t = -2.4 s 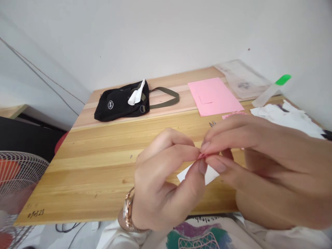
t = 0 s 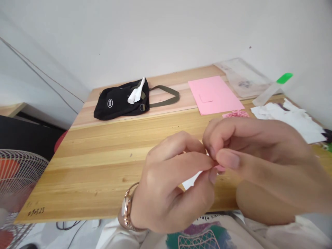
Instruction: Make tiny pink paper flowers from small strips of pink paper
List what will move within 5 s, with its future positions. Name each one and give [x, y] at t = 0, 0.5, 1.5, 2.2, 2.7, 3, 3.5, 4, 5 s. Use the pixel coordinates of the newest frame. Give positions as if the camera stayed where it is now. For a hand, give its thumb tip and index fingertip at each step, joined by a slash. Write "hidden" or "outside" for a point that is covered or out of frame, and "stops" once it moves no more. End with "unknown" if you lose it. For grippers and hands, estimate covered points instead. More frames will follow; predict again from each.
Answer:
small folded pink paper strip: [220, 168] [212, 161] [209, 151] [214, 151] [214, 153] [214, 153] [217, 154] [212, 156] [216, 159]
left hand: [212, 167]/[226, 174] [212, 165]/[221, 170] [207, 158]/[216, 160] [204, 157]/[214, 159] [207, 159]/[220, 161] [208, 158]/[221, 162] [208, 156]/[222, 160] [208, 157]/[220, 161] [207, 161]/[215, 164]
right hand: [211, 155]/[223, 167] [211, 160]/[215, 163] [207, 152]/[206, 153] [209, 155]/[202, 148] [210, 152]/[209, 157] [209, 152]/[209, 158] [219, 150]/[215, 156] [214, 153]/[213, 155] [208, 165]/[211, 160]

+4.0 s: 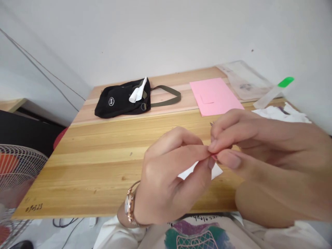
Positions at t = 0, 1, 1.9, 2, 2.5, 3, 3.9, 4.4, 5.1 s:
small folded pink paper strip: [215, 156] [220, 158] [226, 162] [225, 161] [225, 162] [227, 166] [228, 166] [223, 161] [225, 160]
left hand: [212, 157]/[223, 161] [210, 160]/[219, 163] [214, 164]/[221, 171] [214, 163]/[221, 169] [214, 161]/[220, 170] [216, 165]/[224, 174] [215, 165]/[224, 171] [213, 164]/[224, 171] [214, 163]/[229, 168]
right hand: [218, 153]/[217, 155] [212, 164]/[215, 160] [216, 165]/[217, 160] [214, 162]/[217, 161] unknown

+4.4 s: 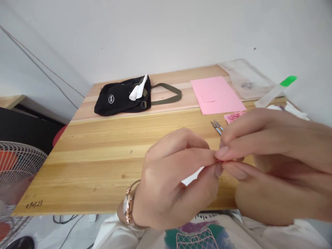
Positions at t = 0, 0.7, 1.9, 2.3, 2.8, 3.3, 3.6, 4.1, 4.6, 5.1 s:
small folded pink paper strip: [227, 160] [229, 159] [222, 158] [223, 156] [226, 159] [222, 155] [218, 156] [222, 158] [219, 155] [223, 154]
left hand: [216, 164]/[227, 170] [217, 162]/[233, 168] [218, 161]/[234, 169] [219, 164]/[228, 169] [219, 163]/[236, 170] [218, 162]/[230, 165] [220, 163]/[230, 168] [220, 166]/[229, 170] [216, 159]/[232, 163] [214, 159]/[230, 162]

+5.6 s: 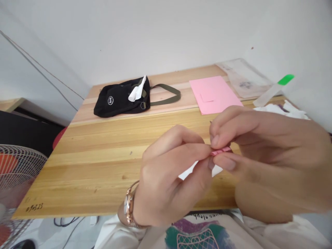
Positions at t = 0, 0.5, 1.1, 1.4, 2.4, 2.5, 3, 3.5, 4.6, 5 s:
left hand: [212, 159]/[224, 159] [214, 160]/[229, 161] [212, 162]/[229, 157] [214, 153]/[239, 149] unknown
right hand: [213, 156]/[216, 151] [225, 154]/[220, 153] [219, 161]/[217, 151] [226, 159]/[222, 148] unknown

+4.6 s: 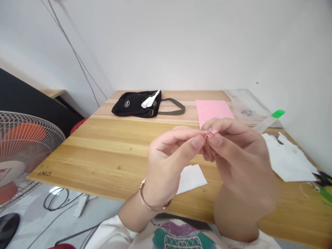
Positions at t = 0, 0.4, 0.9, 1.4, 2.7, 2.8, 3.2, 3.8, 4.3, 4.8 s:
small folded pink paper strip: [209, 135] [208, 131] [221, 144] [233, 161] [226, 133] [224, 132] [219, 133] [216, 133] [216, 131] [213, 132]
left hand: [202, 139]/[208, 139] [202, 136]/[208, 136] [214, 145]/[219, 147] [232, 161]/[230, 161] [218, 146]/[220, 140] [218, 143]/[218, 140] [213, 137]/[213, 141] [209, 133]/[209, 141] [213, 137]/[208, 133] [214, 140]/[210, 137]
right hand: [209, 135]/[214, 139] [207, 132]/[210, 135] [218, 144]/[223, 146] [228, 160]/[233, 160] [222, 134]/[224, 138] [221, 133]/[223, 136] [218, 135]/[218, 138] [216, 135]/[215, 142] [215, 130]/[215, 142] [209, 131]/[210, 143]

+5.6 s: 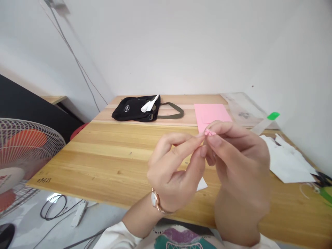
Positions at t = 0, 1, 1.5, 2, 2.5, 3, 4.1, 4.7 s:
small folded pink paper strip: [209, 133] [222, 148] [218, 139] [213, 135] [218, 138] [225, 171] [216, 132] [208, 132]
left hand: [202, 151]/[212, 138] [221, 146]/[223, 150] [213, 136]/[215, 143] [210, 132]/[216, 142] [213, 135]/[215, 144] [225, 164]/[219, 166] [210, 143]/[204, 141] [205, 141]/[198, 140]
right hand: [208, 136]/[209, 136] [220, 152]/[226, 150] [217, 143]/[219, 147] [214, 141]/[215, 140] [216, 140]/[218, 144] [223, 169]/[231, 167] [215, 136]/[213, 140] [208, 134]/[207, 140]

